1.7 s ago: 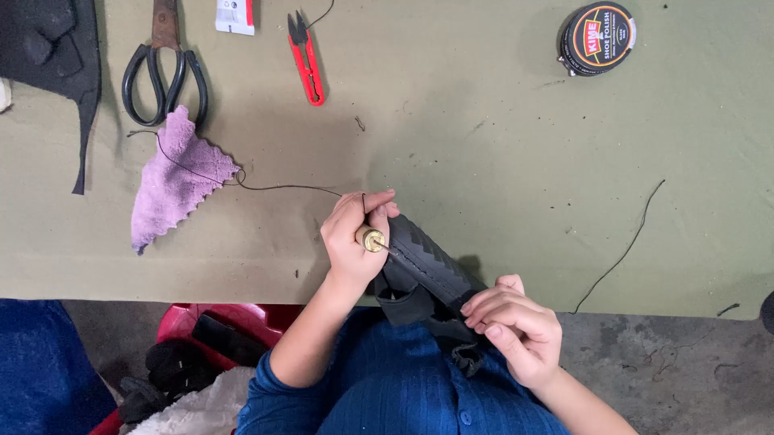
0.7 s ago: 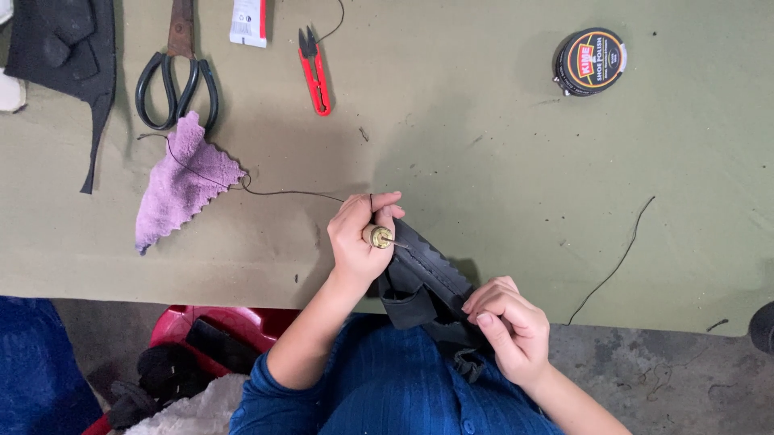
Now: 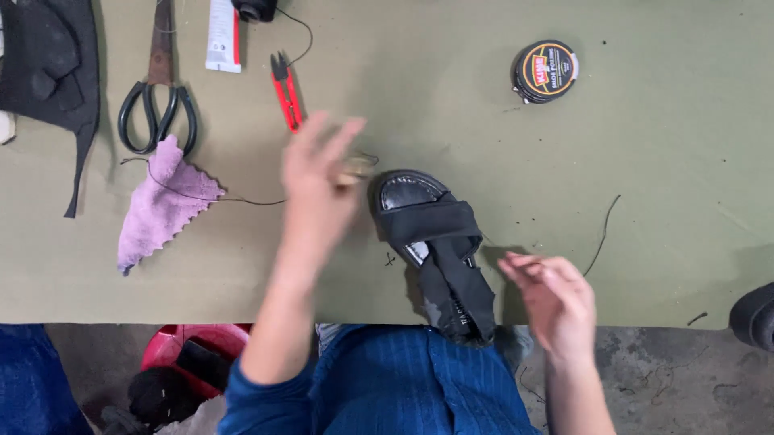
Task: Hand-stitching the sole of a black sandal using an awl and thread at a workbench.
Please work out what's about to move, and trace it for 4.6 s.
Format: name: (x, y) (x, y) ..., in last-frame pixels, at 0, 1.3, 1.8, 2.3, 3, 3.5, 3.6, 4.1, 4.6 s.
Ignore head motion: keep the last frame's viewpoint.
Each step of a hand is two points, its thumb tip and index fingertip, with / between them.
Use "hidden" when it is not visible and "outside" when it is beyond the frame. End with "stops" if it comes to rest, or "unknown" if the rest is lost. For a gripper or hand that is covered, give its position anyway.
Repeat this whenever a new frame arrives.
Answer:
black sandal: (435, 251) (436, 244) (443, 254) (436, 237) (432, 248) (418, 253) (404, 257) (381, 267) (406, 258)
wooden-handled awl: (353, 169) (438, 314) (396, 277) (399, 248) (438, 198) (380, 205) (377, 219) (338, 292) (378, 270)
black stitching thread: (266, 203) (512, 215) stops
left hand: (334, 176)/(359, 126) (419, 300)/(455, 265) (406, 277)/(437, 243) (408, 242)/(423, 227) (429, 214)/(407, 211) (394, 224)/(363, 221) (390, 235)/(366, 236) (326, 310)/(330, 275) (366, 286)/(365, 255)
right hand: (540, 272)/(532, 270) (457, 239)/(469, 211) (477, 252)/(494, 227) (409, 318)/(399, 276) (438, 291)/(447, 246) (432, 303)/(457, 233) (420, 306)/(433, 241) (416, 321)/(397, 276) (439, 319)/(435, 280)

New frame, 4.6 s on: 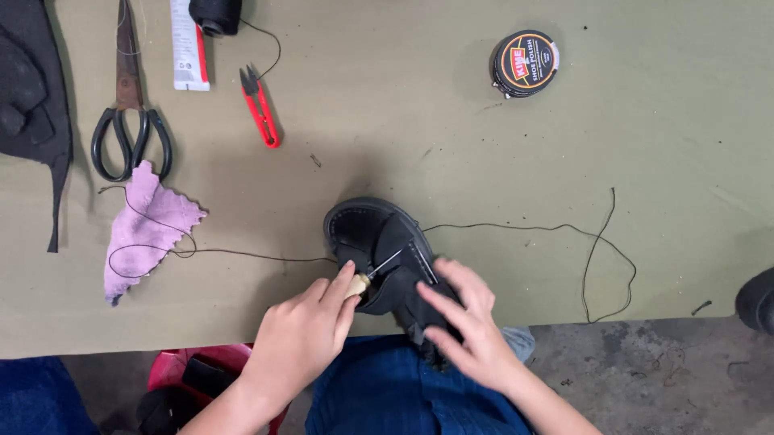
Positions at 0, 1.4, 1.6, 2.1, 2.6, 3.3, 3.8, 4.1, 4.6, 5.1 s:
black sandal: (389, 268) (393, 239) (392, 239) (389, 230) (389, 227) (390, 231) (396, 218) (401, 254) (375, 298) (367, 300)
wooden-handled awl: (363, 282) (377, 272) (378, 273) (379, 273) (385, 268) (391, 258) (400, 229) (381, 261) (348, 296) (338, 298)
black stitching thread: (486, 225) (486, 225) (486, 225) (486, 225) (486, 225) (486, 225) (486, 225) (486, 225) (479, 277) (461, 243)
left hand: (351, 300)/(349, 267) (376, 288)/(366, 255) (375, 290)/(367, 258) (378, 288)/(369, 258) (384, 282)/(373, 252) (393, 273)/(378, 244) (397, 241)/(393, 217) (371, 267)/(376, 254) (338, 294)/(340, 292) (332, 302)/(333, 286)
right hand: (429, 328)/(422, 288) (420, 279)/(404, 281) (424, 279)/(405, 278) (426, 268)/(406, 273) (425, 266)/(409, 271) (424, 270)/(410, 275) (447, 258)/(425, 263) (466, 223)/(452, 197) (494, 277)/(498, 286) (447, 245)/(445, 245)

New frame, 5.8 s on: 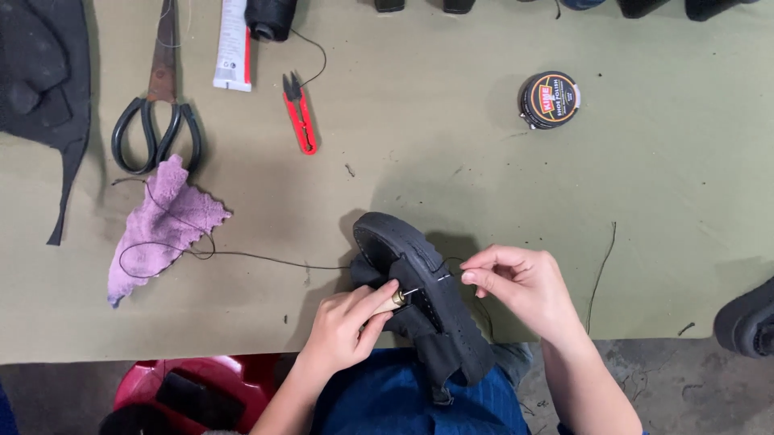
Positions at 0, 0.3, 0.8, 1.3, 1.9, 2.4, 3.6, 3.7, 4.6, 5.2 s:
black sandal: (423, 302) (424, 302) (430, 279) (455, 234) (453, 235) (451, 236) (463, 226) (462, 227) (462, 250) (459, 251)
wooden-handled awl: (397, 297) (398, 297) (409, 284) (432, 246) (427, 253) (421, 256) (413, 272) (411, 273) (428, 265) (412, 259)
black stitching thread: (460, 268) (459, 269) (465, 255) (492, 209) (497, 221) (330, 261) (489, 175) (490, 177) (476, 218) (473, 217)
left hand: (385, 308)/(393, 285) (386, 308)/(395, 283) (400, 298)/(401, 273) (428, 265)/(419, 229) (418, 278)/(413, 247) (414, 285)/(410, 252) (410, 297)/(399, 268) (407, 300)/(398, 269) (420, 292)/(415, 263) (406, 284)/(402, 259)
right hand: (464, 275)/(463, 274) (461, 274)/(460, 274) (472, 261)/(467, 260) (465, 247)/(481, 215) (465, 242)/(482, 219) (467, 240)/(478, 222) (485, 220)/(492, 191) (483, 221)/(494, 186) (491, 224)/(490, 211) (476, 229)/(474, 213)

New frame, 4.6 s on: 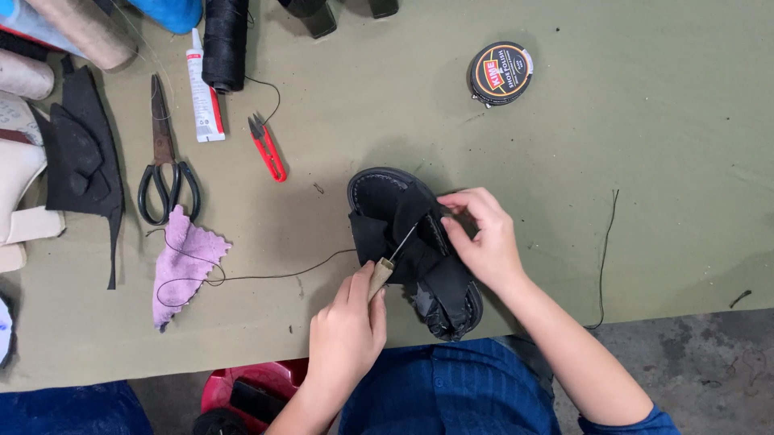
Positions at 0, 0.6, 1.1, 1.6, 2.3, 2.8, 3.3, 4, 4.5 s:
black sandal: (416, 248) (411, 250) (416, 254) (411, 249) (403, 257) (406, 256) (403, 260) (400, 262) (412, 267)
wooden-handled awl: (383, 267) (358, 265) (412, 210) (375, 212) (357, 276) (361, 273) (358, 278) (313, 265) (406, 236)
black stitching thread: (431, 214) (429, 213) (443, 205) (446, 202) (429, 210) (420, 230) (413, 230) (449, 252) (451, 249)
left hand: (378, 294)/(371, 267) (354, 289)/(348, 266) (392, 231)/(391, 220) (380, 236)/(369, 224) (355, 289)/(333, 288) (359, 291)/(348, 284) (356, 293)/(355, 278) (321, 283)/(313, 268) (396, 253)/(401, 245)
right hand: (446, 217)/(441, 204) (429, 225)/(422, 210) (438, 237)/(430, 233) (421, 268)/(430, 253) (435, 238)/(423, 245) (421, 237)/(415, 233) (407, 237)/(407, 234) (476, 252)/(471, 263) (461, 260)/(457, 265)

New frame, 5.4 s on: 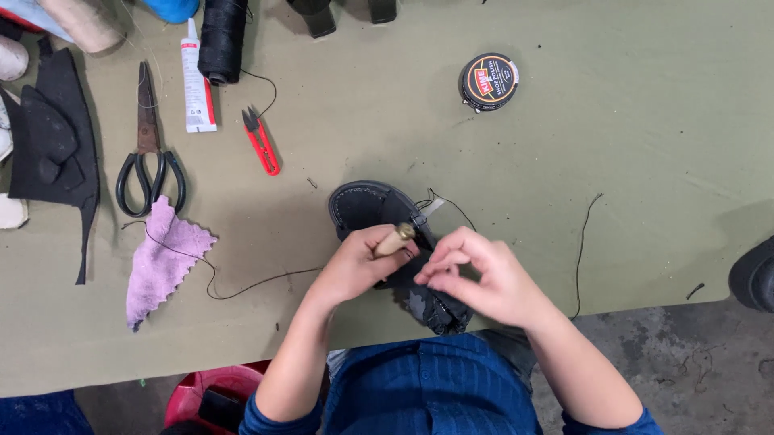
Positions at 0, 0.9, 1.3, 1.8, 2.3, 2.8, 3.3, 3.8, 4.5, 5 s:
black sandal: (404, 261) (395, 253) (394, 256) (399, 261) (400, 257) (400, 256) (397, 257) (395, 259) (377, 274) (377, 274)
wooden-handled awl: (402, 234) (24, 252) (252, 206) (389, 209) (394, 202) (400, 193) (400, 199) (398, 205) (376, 212) (250, 182)
black stitching thread: (423, 256) (298, 198) (368, 214) (417, 214) (415, 209) (418, 199) (413, 206) (410, 216) (426, 218) (414, 207)
left hand: (408, 253)/(415, 253) outside (282, 210)/(263, 178) (387, 227)/(381, 218) (393, 224)/(384, 217) (396, 214)/(391, 206) (398, 211)/(389, 209) (395, 212)/(391, 208) (389, 245)/(395, 225) (278, 224)/(278, 207)
right hand: (431, 279)/(429, 263) (407, 223)/(407, 223) (426, 203)/(425, 197) (418, 215)/(420, 210) (413, 220)/(412, 215) (423, 195)/(419, 191) (409, 208)/(409, 200) (402, 223)/(408, 170) (427, 247)/(398, 197) (531, 205)/(520, 181)

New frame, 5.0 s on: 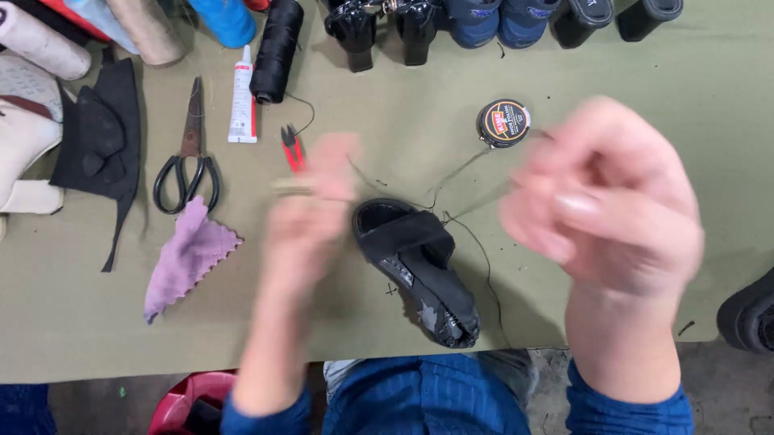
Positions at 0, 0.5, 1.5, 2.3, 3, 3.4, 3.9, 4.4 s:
black sandal: (416, 268) (416, 268) (400, 271) (396, 298) (391, 292) (390, 287) stops
wooden-handled awl: (296, 187) (55, 369) (394, 193) (385, 215) (389, 229) (384, 231) (384, 227) (354, 235)
black stitching thread: (447, 217) (324, 267) (302, 266) (302, 266) (484, 295) (499, 312) (522, 320) (548, 328)
left hand: (315, 228)/(317, 212) (53, 337)/(56, 334) (403, 203)/(387, 212) (395, 221)/(390, 220) (381, 238)/(386, 236) (385, 236)/(391, 237) (387, 228)/(387, 236) (378, 227)/(386, 234)
right hand: (573, 194)/(568, 175) (582, 222)/(582, 179) (419, 305)/(400, 295) (473, 284)/(456, 298) (635, 347)/(609, 363) (720, 383)/(702, 395) unknown

